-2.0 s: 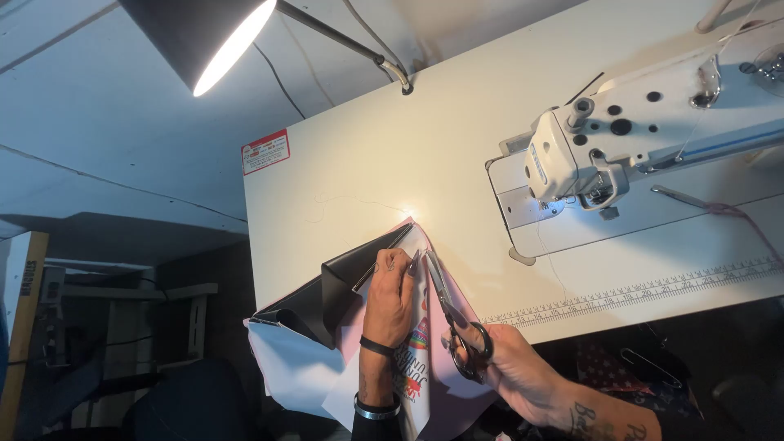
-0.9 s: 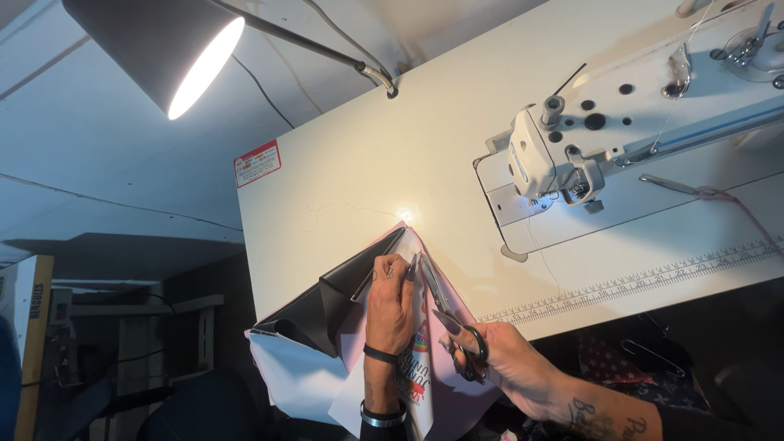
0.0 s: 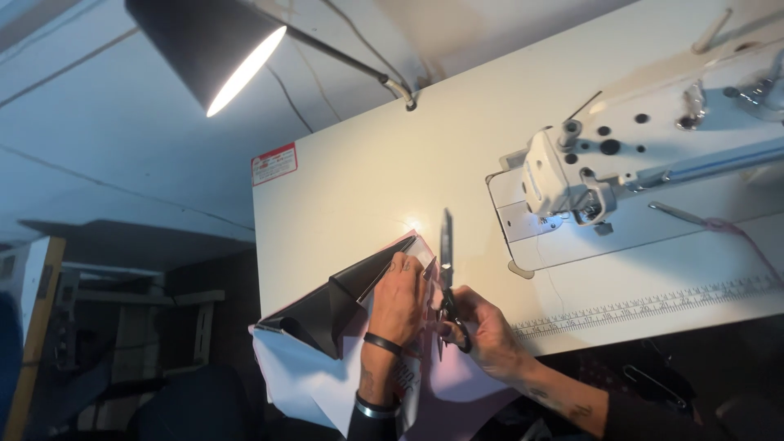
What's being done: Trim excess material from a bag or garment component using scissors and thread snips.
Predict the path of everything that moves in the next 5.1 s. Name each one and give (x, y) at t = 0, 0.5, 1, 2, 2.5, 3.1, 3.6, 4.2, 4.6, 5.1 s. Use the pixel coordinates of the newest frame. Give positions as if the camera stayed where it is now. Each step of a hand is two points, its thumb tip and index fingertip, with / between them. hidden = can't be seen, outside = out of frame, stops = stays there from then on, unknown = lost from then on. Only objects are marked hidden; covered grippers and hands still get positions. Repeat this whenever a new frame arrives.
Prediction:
black-handled scissors: (447, 284) (428, 291) (455, 327) (448, 310) (448, 310) (449, 310) (465, 309) (503, 254) (495, 255) (495, 255)
pink, white and black bag panel: (358, 341) (373, 350) (349, 342) (345, 339) (345, 338) (346, 337) (349, 338) (363, 344) (354, 340) (369, 335)
left hand: (422, 267)/(423, 272) (378, 256)/(378, 270) (397, 266)/(397, 272) (397, 262)/(401, 270) (400, 261)/(403, 272) (401, 263)/(407, 268) (397, 262)/(403, 257) (429, 274)/(421, 276) (414, 275)/(412, 276) (369, 253)/(375, 263)
right hand: (427, 318)/(435, 322) (426, 332)/(433, 323) (462, 348)/(454, 354) (456, 327)/(453, 339) (457, 326)/(452, 337) (455, 324)/(453, 339) (472, 324)/(462, 334) (530, 283)/(533, 259) (451, 322)/(440, 294) (447, 333)/(436, 289)

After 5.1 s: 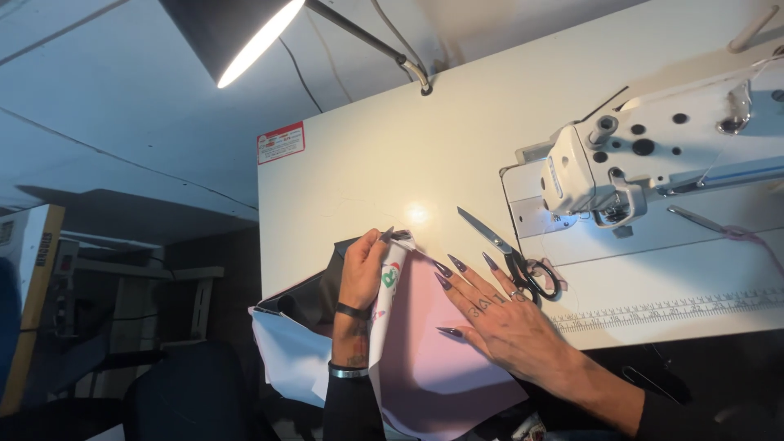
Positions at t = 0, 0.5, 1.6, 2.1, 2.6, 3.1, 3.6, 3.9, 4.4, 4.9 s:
black-handled scissors: (510, 252) (510, 252) (510, 252) (510, 252) (438, 204) (410, 197) (398, 211) (417, 225) (436, 260) (485, 326)
pink, white and black bag panel: (377, 328) (365, 341) (372, 355) (400, 365) (375, 366) (373, 366) (375, 379) (373, 377) (369, 377) (381, 376)
left hand: (382, 245)/(388, 256) (419, 295)/(424, 297) (446, 398)/(448, 365) (443, 277)/(432, 226) (419, 311)/(394, 273) (421, 287)/(386, 258) (413, 271)/(412, 273) (405, 274)/(407, 276) (384, 252)/(385, 263) (385, 252)/(387, 251)
right hand: (457, 332)/(449, 287) (486, 323)/(472, 288) (470, 345)/(468, 370) (470, 337)/(476, 343) (448, 250)/(433, 223) (471, 247)/(465, 232) (432, 221)/(426, 198) (447, 234)/(452, 226) (473, 265)/(486, 251) (550, 326)/(546, 319)

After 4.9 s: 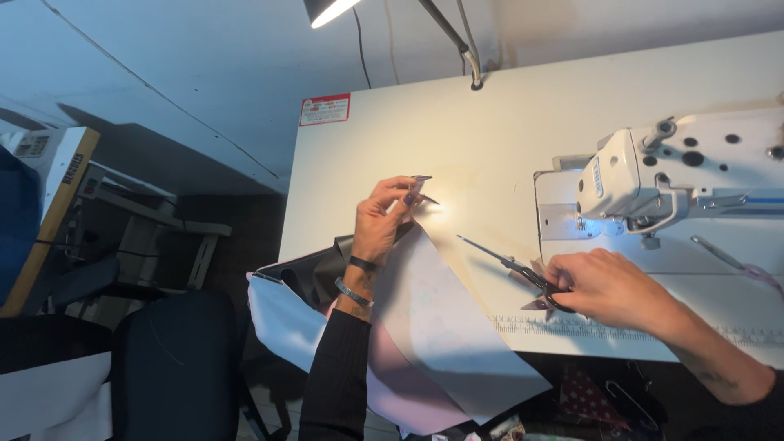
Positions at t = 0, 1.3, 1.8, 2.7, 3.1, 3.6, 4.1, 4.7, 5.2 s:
black-handled scissors: (519, 269) (470, 194) (429, 152) stops
pink, white and black bag panel: (380, 321) (374, 325) (381, 320) (383, 316) (396, 312) stops
left hand: (414, 199)/(416, 200) (356, 158)/(326, 135) (427, 265)/(421, 239) (458, 330)/(464, 297) (508, 262)/(518, 212) (559, 189)/(533, 148) (560, 245)/(561, 236) (557, 232)/(557, 252) (574, 240)/(581, 261)
right hand: (560, 301)/(556, 295) (480, 226)/(498, 221) (475, 274)/(479, 261) (476, 264)/(466, 233) (594, 310)/(605, 275) (674, 347)/(678, 329) (715, 354)/(721, 339) (763, 326)/(757, 321) unknown

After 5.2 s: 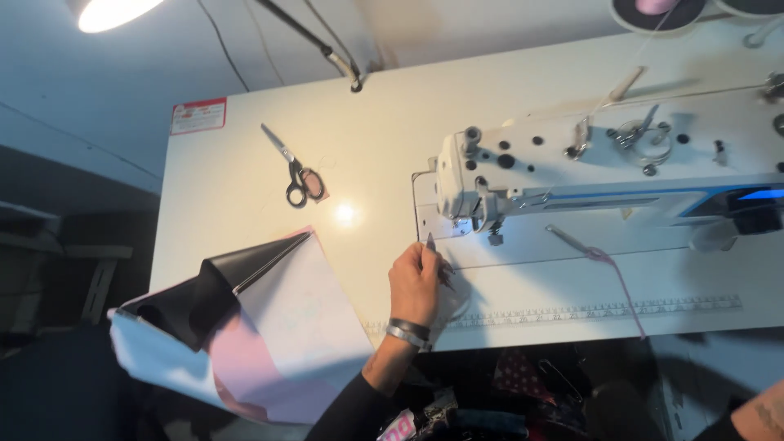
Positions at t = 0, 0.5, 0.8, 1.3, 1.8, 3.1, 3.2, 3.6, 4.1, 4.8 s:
pink, white and black bag panel: (251, 328) (251, 328) (251, 328) (251, 328) (251, 328) (281, 388) (284, 402) (334, 393) (368, 314) (362, 309)
left hand: (434, 247)/(444, 266) (436, 296)/(445, 314) (422, 335)/(433, 350) (422, 325)/(426, 352) (364, 172)/(361, 186) (295, 294)/(292, 268) (302, 300)/(302, 271) (371, 265)/(366, 256) (435, 225)/(422, 208) (438, 265)/(451, 242)

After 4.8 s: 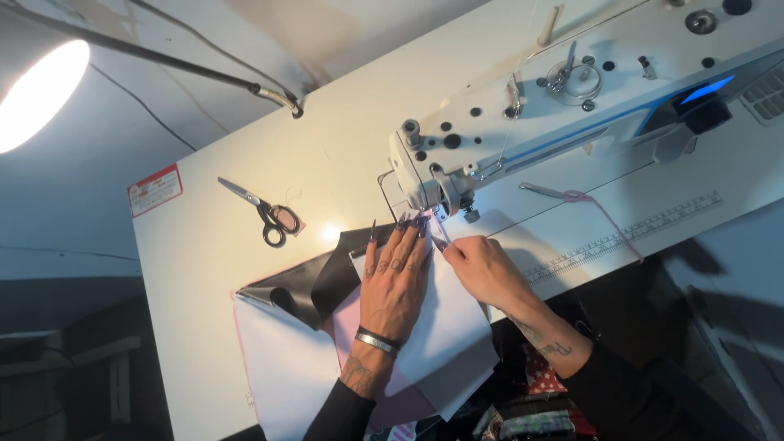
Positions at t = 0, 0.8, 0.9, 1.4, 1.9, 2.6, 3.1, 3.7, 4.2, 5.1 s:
pink, white and black bag panel: (358, 325) (349, 301) (351, 296) (350, 309) (346, 306) (345, 306) (344, 303) (342, 300) (343, 311) (347, 316)
right hand: (450, 250)/(456, 270) (444, 247)/(458, 267) (445, 244)/(458, 265) (448, 240)/(459, 263) (448, 253)/(457, 275) (448, 251)/(450, 269) (449, 253)/(448, 271) (453, 257)/(448, 270) (463, 295)/(458, 306) (475, 327)/(466, 321)

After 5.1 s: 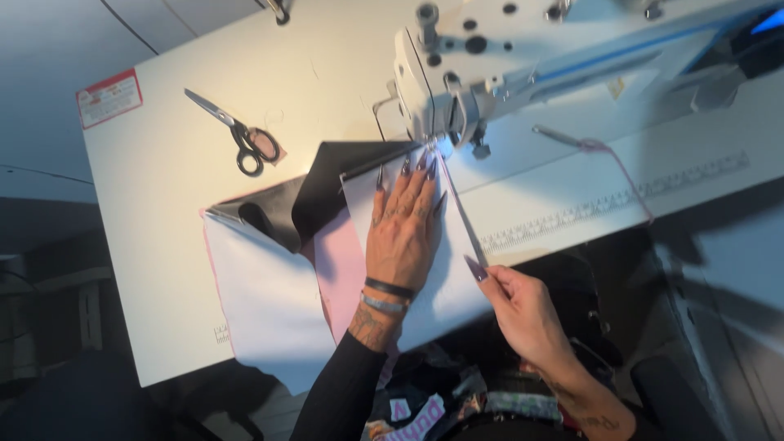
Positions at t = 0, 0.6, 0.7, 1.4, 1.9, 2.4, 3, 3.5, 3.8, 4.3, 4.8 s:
pink, white and black bag panel: (343, 257) (347, 268) (348, 266) (353, 276) (358, 274) (355, 276) (358, 273) (351, 268) stops
left hand: (433, 210)/(431, 178) (429, 214)/(430, 184) (429, 214)/(432, 184) (444, 229)/(445, 195) (443, 220)/(430, 183) (424, 214)/(427, 178) (426, 208)/(428, 172) (426, 205)/(426, 169) (422, 206)/(423, 167) stops
right hand: (481, 283)/(470, 276) (483, 305)/(471, 302) (484, 306)/(470, 307) (491, 308)/(480, 310) (491, 312)/(481, 313) (487, 308)/(479, 309) (491, 303)/(481, 304) (490, 302)/(478, 304) (496, 305)/(484, 309) stops

